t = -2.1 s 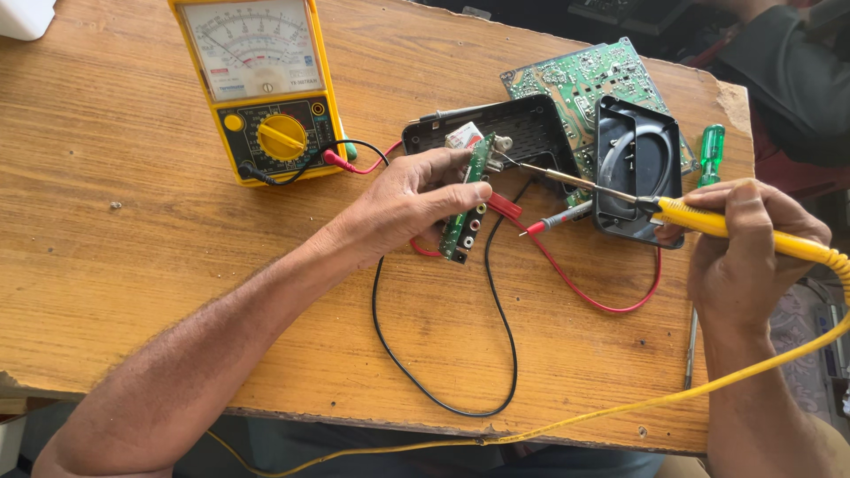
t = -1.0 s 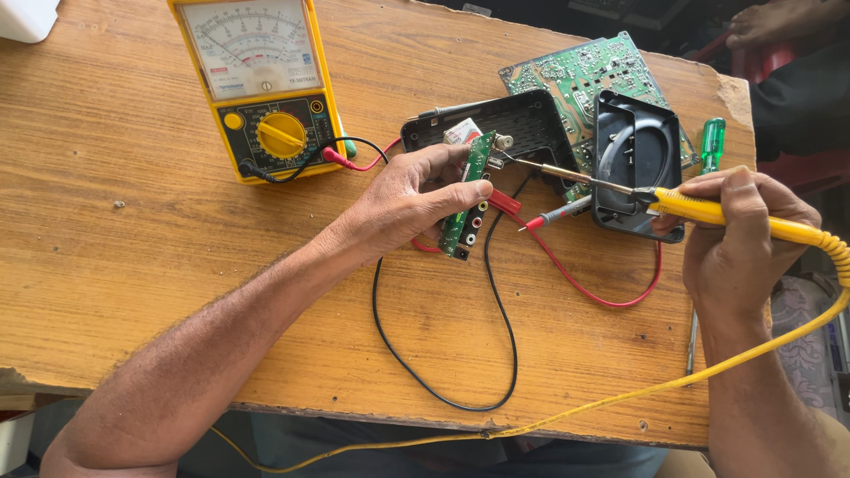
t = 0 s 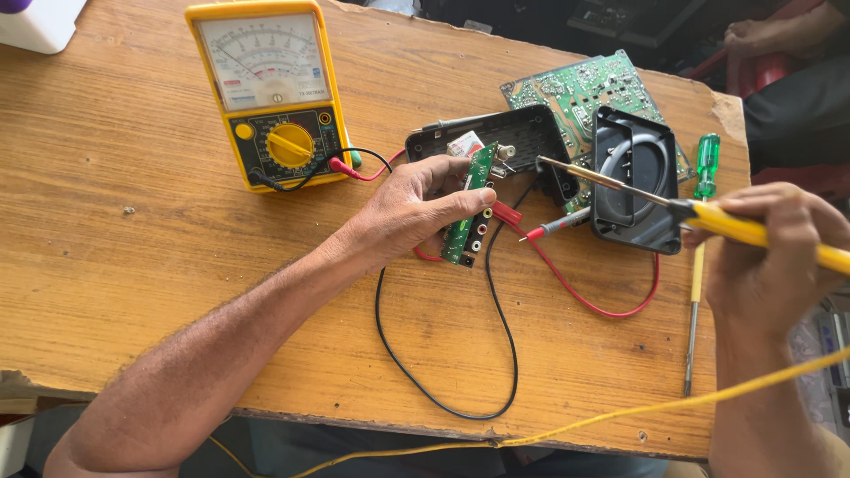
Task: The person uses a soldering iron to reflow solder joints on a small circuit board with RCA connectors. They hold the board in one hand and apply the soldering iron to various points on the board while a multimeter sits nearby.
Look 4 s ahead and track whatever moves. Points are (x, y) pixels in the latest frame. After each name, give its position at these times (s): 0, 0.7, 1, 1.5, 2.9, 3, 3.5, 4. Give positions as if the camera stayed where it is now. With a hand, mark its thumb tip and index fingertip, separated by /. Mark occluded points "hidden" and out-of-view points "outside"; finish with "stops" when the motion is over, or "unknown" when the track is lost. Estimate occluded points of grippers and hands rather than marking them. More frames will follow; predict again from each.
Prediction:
yellow soldering iron: (704, 216) (671, 257) (666, 259) (646, 262) (605, 283) (606, 283) (603, 286) (594, 286)
small green circuit board with RCA connectors: (473, 206) (468, 209) (469, 211) (467, 210) (451, 207) stops
left hand: (485, 198)/(487, 174) (488, 199)/(472, 186) (492, 202)/(467, 188) (494, 197)/(465, 188) (480, 186)/(463, 207) (479, 187)/(463, 207) (478, 188)/(462, 209) (475, 189)/(456, 205)
right hand: (779, 205)/(726, 223) (707, 260)/(703, 255) (700, 262)/(695, 259) (670, 274)/(677, 266) (611, 316)/(613, 301) (610, 318)/(611, 300) (608, 323)/(609, 303) (605, 322)/(601, 298)

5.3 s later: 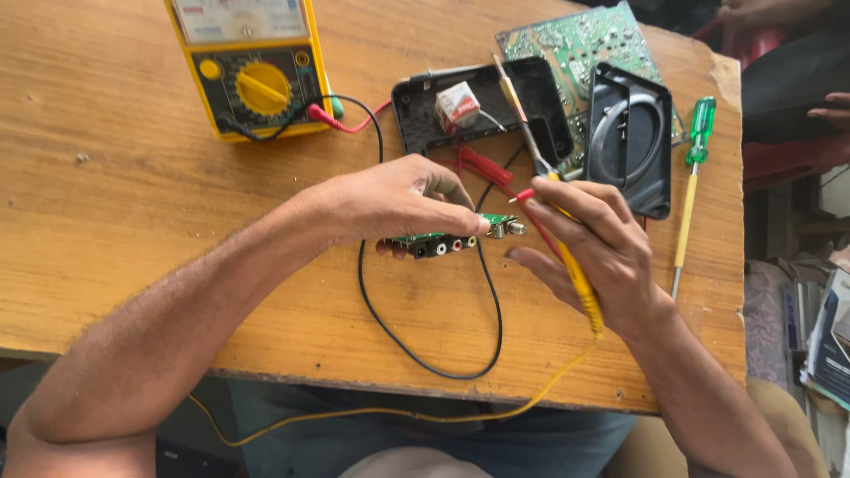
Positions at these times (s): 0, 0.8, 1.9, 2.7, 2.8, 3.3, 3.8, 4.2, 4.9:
yellow soldering iron: (552, 194) (549, 181) (670, 155) (663, 156) stops
small green circuit board with RCA connectors: (445, 236) (489, 172) (461, 117) (461, 107) stops
left hand: (485, 229)/(462, 237) (489, 185)/(484, 144) (504, 125)/(471, 31) stops
right hand: (515, 251)/(533, 202) (513, 215)/(537, 196) (731, 134)/(714, 145) (721, 138)/(709, 142) (720, 138)/(708, 143) stops

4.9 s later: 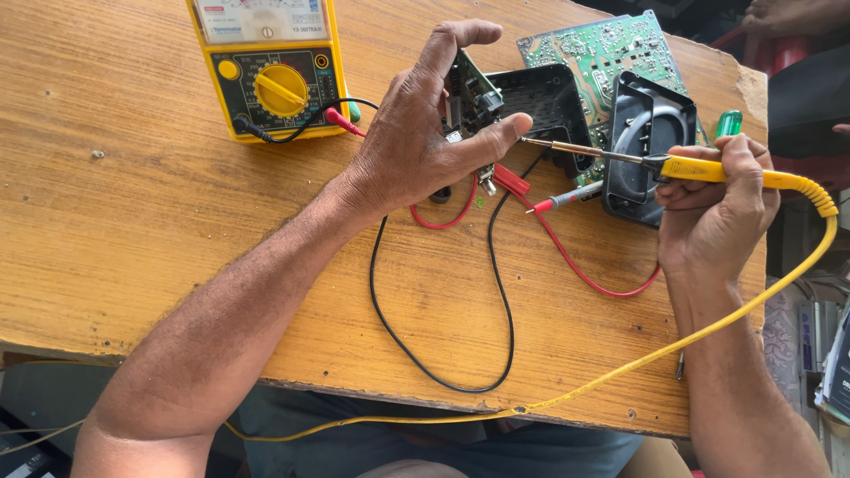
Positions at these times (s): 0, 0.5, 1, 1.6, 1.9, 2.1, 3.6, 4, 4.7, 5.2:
yellow soldering iron: (676, 167) (714, 186) (700, 215) (677, 241) (660, 249) (658, 248) (635, 256) stops
left hand: (520, 130)/(495, 35) (520, 128)/(496, 36) (522, 127)/(497, 37) (530, 128)/(510, 45) (531, 133)/(511, 45) (534, 134)/(510, 47) (533, 134)/(515, 46) (535, 136)/(518, 41) (536, 134)/(519, 36) (536, 133)/(522, 34)
right hand: (737, 150)/(724, 155) (789, 168)/(767, 176) (790, 199)/(769, 201) (758, 239)/(754, 226) (728, 258)/(735, 237) (727, 259)/(733, 232) (677, 275)/(686, 262) (671, 279)/(678, 261) (656, 276)/(668, 272) (656, 280)/(668, 276)

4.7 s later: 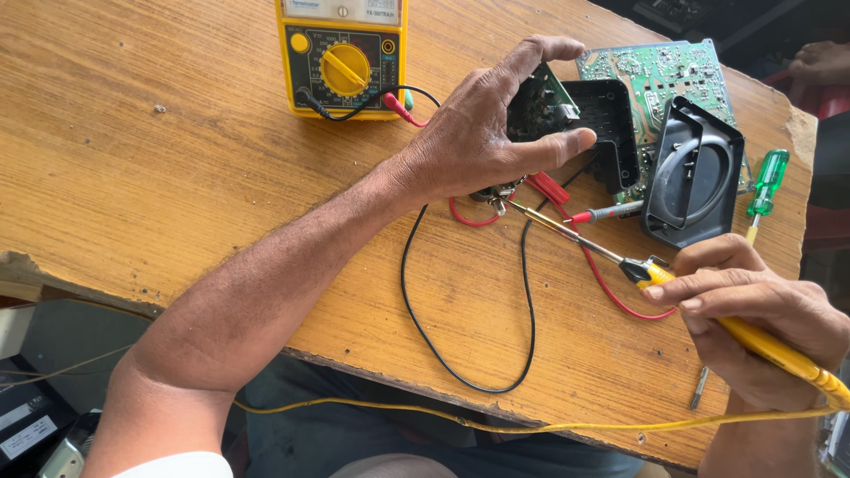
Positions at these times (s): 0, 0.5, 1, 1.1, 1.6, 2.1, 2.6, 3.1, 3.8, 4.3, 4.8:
yellow soldering iron: (655, 280) (658, 280) (654, 280) (654, 280) (654, 280) (658, 280) (655, 281) (671, 293) (509, 264) stops
small green circuit board with RCA connectors: (535, 126) (536, 125) (536, 126) (536, 126) (537, 125) (537, 124) (535, 123) (521, 74) (538, 39) (546, 36) (549, 34)
left hand: (580, 147)/(578, 48) (581, 146)/(580, 47) (577, 147)/(579, 51) (578, 146)/(579, 50) (578, 146)/(579, 50) (582, 144)/(583, 45) (577, 145)/(579, 52) (561, 89)/(550, 12) (592, 52)/outside (591, 58)/outside (597, 56)/outside
right hand: (681, 303)/(695, 300) (681, 307)/(695, 305) (671, 315)/(688, 307) (672, 315)/(689, 307) (674, 318)/(691, 309) (677, 318)/(694, 309) (675, 318)/(692, 310) (706, 326)/(714, 311) (528, 280)/(517, 278) (537, 281)/(523, 277) (535, 285)/(516, 282)

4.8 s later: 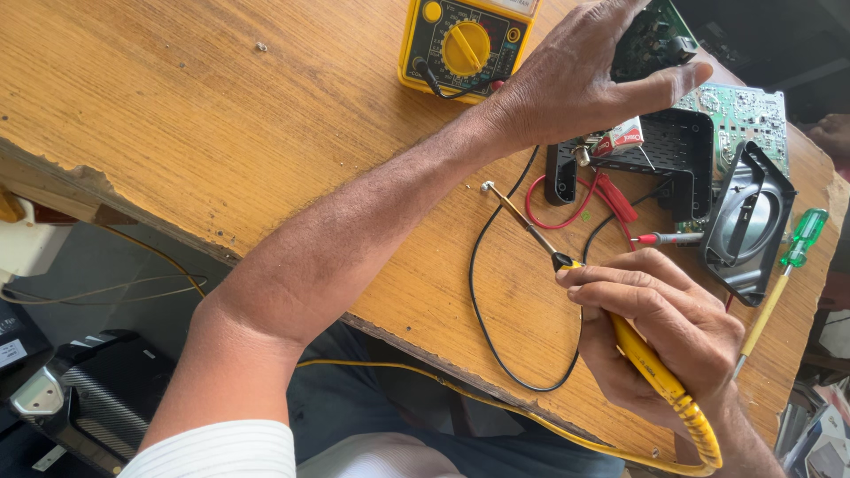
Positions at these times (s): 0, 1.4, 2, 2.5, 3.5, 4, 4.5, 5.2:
yellow soldering iron: (574, 272) (564, 272) (560, 277) (607, 294) (671, 305) (624, 274) stops
right hand: (594, 294)/(583, 289) (585, 290)/(575, 289) (580, 298)/(570, 296) (636, 310)/(631, 308) (707, 327)/(704, 316) (645, 288)/(632, 280) (642, 293)/(630, 285) (640, 294)/(627, 286)

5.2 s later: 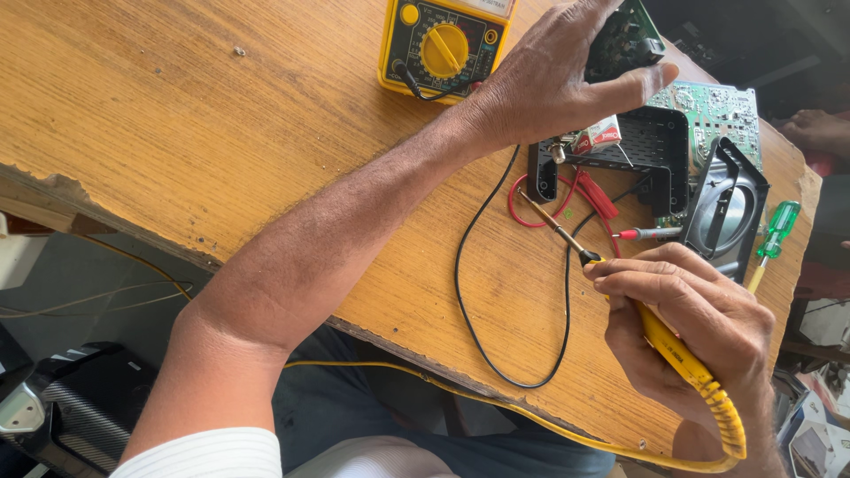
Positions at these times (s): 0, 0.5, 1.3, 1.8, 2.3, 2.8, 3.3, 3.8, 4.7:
yellow soldering iron: (602, 270) (601, 270) (662, 308) (692, 297) (679, 283) (679, 280) (675, 278) (671, 276) (668, 274)
small green circuit board with RCA connectors: (618, 57) (618, 57) (616, 60) (615, 73) stops
left hand: (662, 85)/outside (663, 84)/outside (654, 87)/outside (659, 98)/outside (657, 105)/(659, 3) (660, 103)/outside (663, 106)/(666, 3) (671, 106)/(674, 2) (666, 110)/(666, 6)
right hand: (623, 288)/(610, 281) (618, 285)/(606, 280) (689, 341)/(687, 337) (726, 333)/(745, 333) (711, 308)/(726, 298) (712, 305)/(718, 292) (709, 299)/(716, 289) (700, 292)/(711, 285) (694, 288)/(708, 285)

